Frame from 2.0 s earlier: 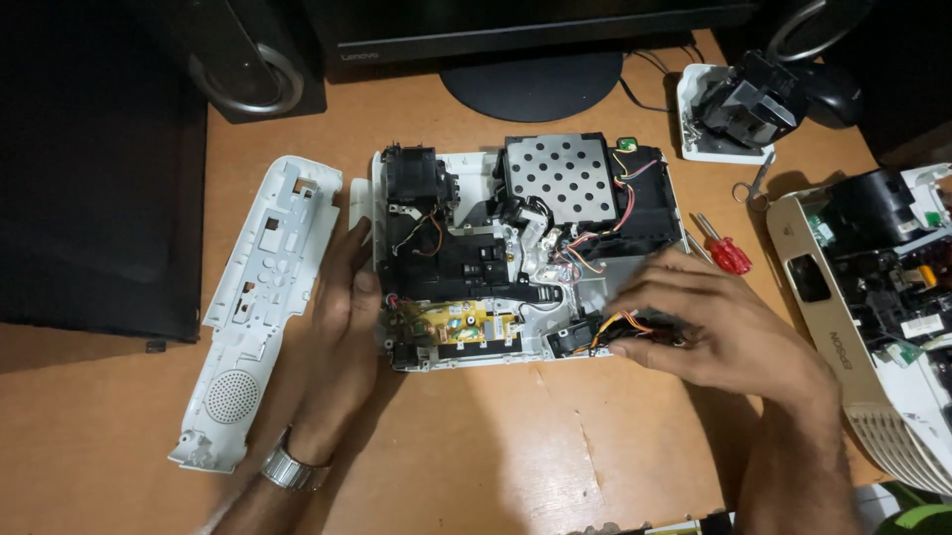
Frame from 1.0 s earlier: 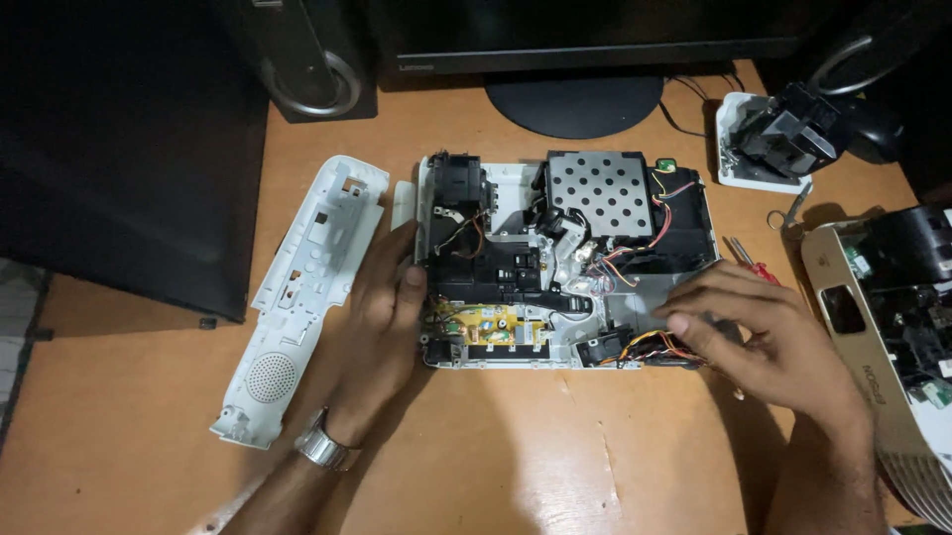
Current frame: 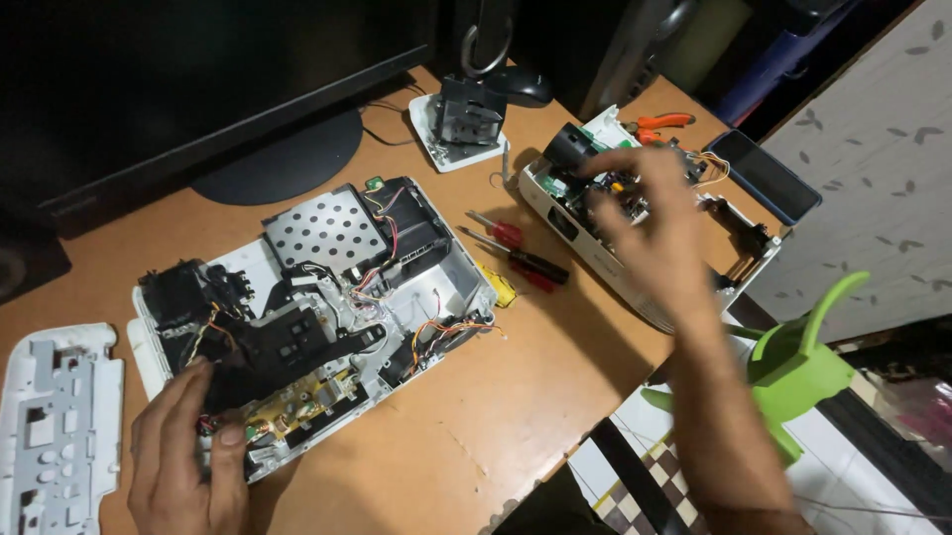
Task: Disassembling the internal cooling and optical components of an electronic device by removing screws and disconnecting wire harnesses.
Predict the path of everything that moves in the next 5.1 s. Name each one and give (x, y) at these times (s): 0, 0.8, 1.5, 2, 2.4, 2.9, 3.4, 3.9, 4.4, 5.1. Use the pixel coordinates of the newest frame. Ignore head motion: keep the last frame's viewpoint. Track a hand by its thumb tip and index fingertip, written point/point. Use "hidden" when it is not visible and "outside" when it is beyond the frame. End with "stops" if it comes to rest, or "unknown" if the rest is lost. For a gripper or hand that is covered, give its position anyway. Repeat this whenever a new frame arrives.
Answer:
black optical engine with lens: (610, 181) (622, 189) (527, 212) (408, 241) (257, 320) (257, 345) (235, 360) (259, 347) (272, 340) (299, 347)
left hand: (228, 422)/(207, 369) (226, 428)/(204, 371) (172, 425)/(138, 381) (215, 390)/(199, 337) (215, 347)/(207, 311) (187, 320)/(214, 307) (183, 333)/(196, 300) (182, 349)/(205, 303) (276, 410)/(225, 321) (303, 392)/(281, 306)
right hand: (606, 197)/(593, 169) (660, 233)/(633, 149) unknown

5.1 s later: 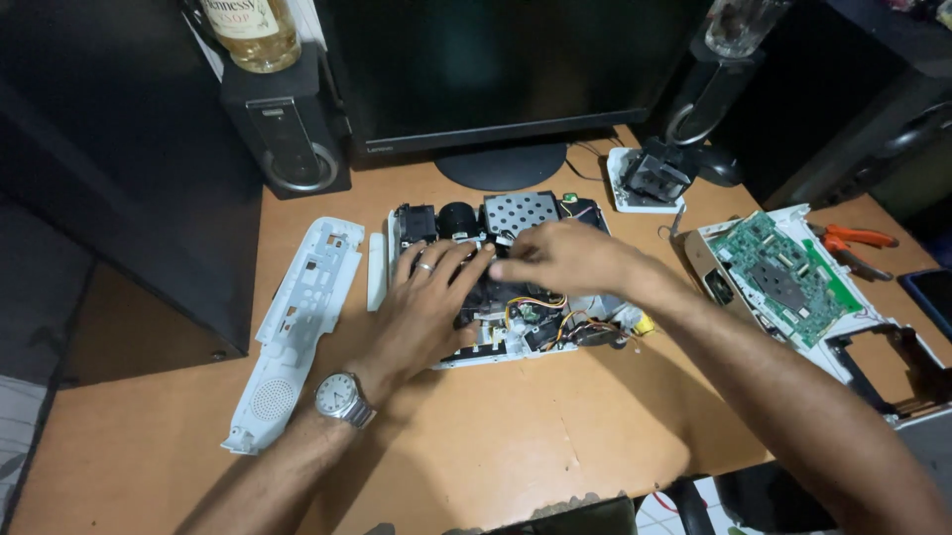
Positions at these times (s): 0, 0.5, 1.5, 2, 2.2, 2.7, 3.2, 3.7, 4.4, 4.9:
black optical engine with lens: (480, 290) (490, 279) (494, 279) (498, 283) (507, 289) (455, 231) (454, 231) (454, 229) (461, 221) (457, 219)
slim red screwdriver: (671, 316) (671, 316) (671, 316) (655, 296) (648, 287) (625, 258) (533, 251) (546, 257) (563, 265) (561, 264)
left hand: (471, 322)/(490, 251) (467, 325)/(495, 255) (469, 330)/(492, 245) (497, 284)/(509, 266) (498, 277)/(515, 264) (508, 284)/(512, 289) (505, 282)/(514, 277) (511, 276)/(520, 275) (500, 329)/(517, 274) (491, 323)/(507, 278)
right hand: (491, 268)/(513, 259) (567, 282)/(547, 250) (605, 239)/(606, 229) (659, 316)/(673, 320) (662, 322)/(676, 322) (609, 264)/(607, 258) (540, 254)/(555, 259) (558, 275)/(561, 274) (575, 265)/(566, 261) (574, 267)/(568, 264)

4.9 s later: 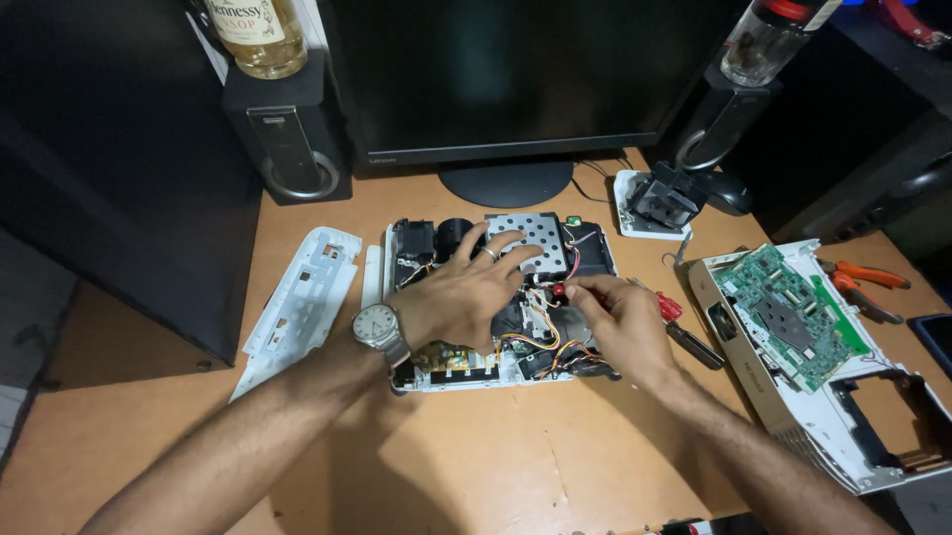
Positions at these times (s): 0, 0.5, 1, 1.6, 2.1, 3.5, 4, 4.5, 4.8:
black optical engine with lens: (455, 238) (456, 240) (454, 240) (454, 241) (498, 306) (456, 247) stops
slim red screwdriver: (559, 291) (565, 290) (554, 279) (565, 286) (571, 283) (575, 288) (656, 297) (645, 318) (650, 325)
left hand: (483, 347)/(503, 300) (483, 341)/(504, 297) (486, 340)/(509, 299) (491, 344)/(511, 299) (486, 346)/(519, 293) (519, 298)/(516, 298) stops
right hand: (572, 294)/(566, 290) (578, 289)/(570, 293) (570, 275)/(564, 280) (578, 281)/(570, 290) (584, 273)/(573, 284) (591, 281)/(574, 280) (666, 282)/(653, 278) (652, 345)/(660, 334) (655, 347)/(657, 335)

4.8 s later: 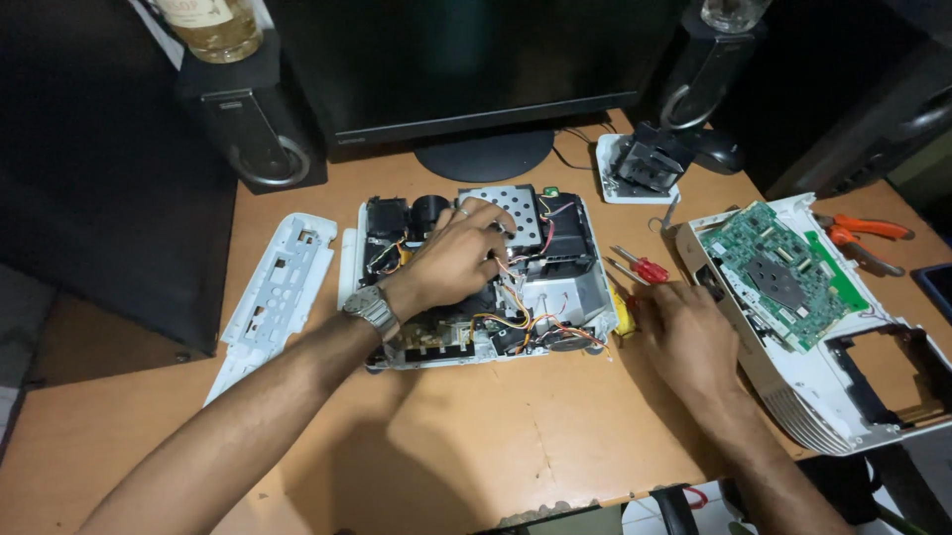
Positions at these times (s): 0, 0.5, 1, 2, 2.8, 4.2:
black optical engine with lens: (428, 220) (427, 221) (427, 219) (428, 222) (458, 290) (428, 228)
slim red screwdriver: (632, 291) (640, 304) (649, 317) stops
left hand: (499, 269)/(498, 269) (499, 265)/(500, 267) (505, 258)/(499, 261) (507, 266)/(504, 266) (460, 329)/(467, 278) (510, 263)/(492, 248)
right hand: (639, 313)/(641, 301) (523, 315)/(530, 314) (527, 307)/(522, 300) (523, 311)/(522, 307) (523, 301)/(523, 297) (522, 311)/(523, 305)

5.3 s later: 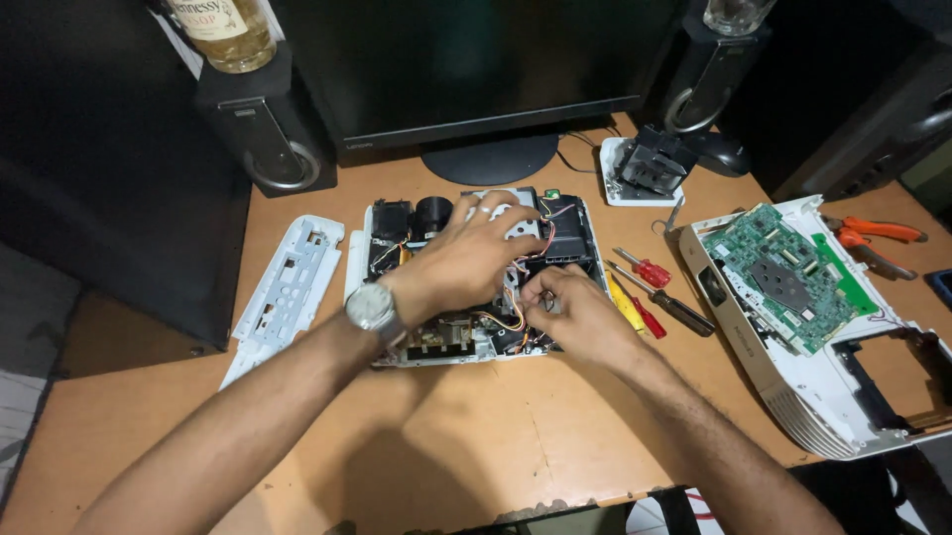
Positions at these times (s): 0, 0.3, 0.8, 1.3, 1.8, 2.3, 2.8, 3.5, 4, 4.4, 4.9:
black optical engine with lens: (433, 223) (433, 221) (427, 220) (426, 221) (424, 229) (462, 290) (426, 276) (425, 266) (445, 278) (442, 279) (437, 270)
pink and white wire harness: (515, 285) (515, 279) (504, 281) (502, 277) (497, 271) (487, 271) (491, 277) stops
left hand: (494, 264)/(531, 250) (510, 264)/(515, 263) (492, 274)/(489, 277) (485, 268)/(492, 271) (487, 263)/(494, 265) (459, 270)/(477, 268) (413, 300)/(389, 234) (403, 267)/(387, 213) (428, 206)/(433, 219) (433, 205)/(442, 214) (438, 217)/(434, 191)
right hand: (527, 314)/(526, 307) (527, 314)/(527, 308) (524, 311)/(522, 307) (537, 289)/(530, 281) (532, 273)/(523, 270) (529, 274)/(520, 260) (524, 303)/(517, 282) (514, 302)/(514, 280) (523, 306)/(517, 286) (521, 302)/(516, 284) (518, 301)/(515, 282)

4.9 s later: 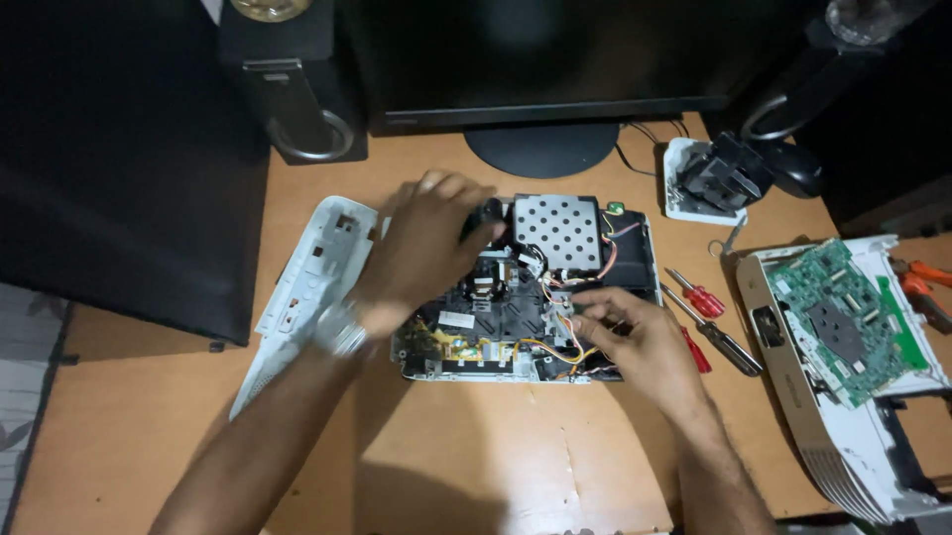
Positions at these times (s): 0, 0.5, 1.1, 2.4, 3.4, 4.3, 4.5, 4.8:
black optical engine with lens: (488, 285) (503, 290) (506, 284) (533, 295) stops
yellow screwdriver: (678, 339) (678, 339) (678, 339) (678, 339) (682, 335) (928, 270) (880, 266) (897, 282)
left hand: (497, 228)/(493, 194) (498, 337)/(521, 290) (496, 342)/(516, 293) (431, 346)/(441, 310) (374, 302)/(380, 288) (502, 292)/(513, 280) (629, 229)/(623, 222) (660, 177)/(667, 182)
right hand: (571, 326)/(568, 302) (572, 329)/(571, 302) (575, 326)/(576, 303) (723, 248)/(715, 245) (673, 359)/(691, 335) (901, 251)/outside (879, 248)/(910, 263) (890, 262)/(925, 279)

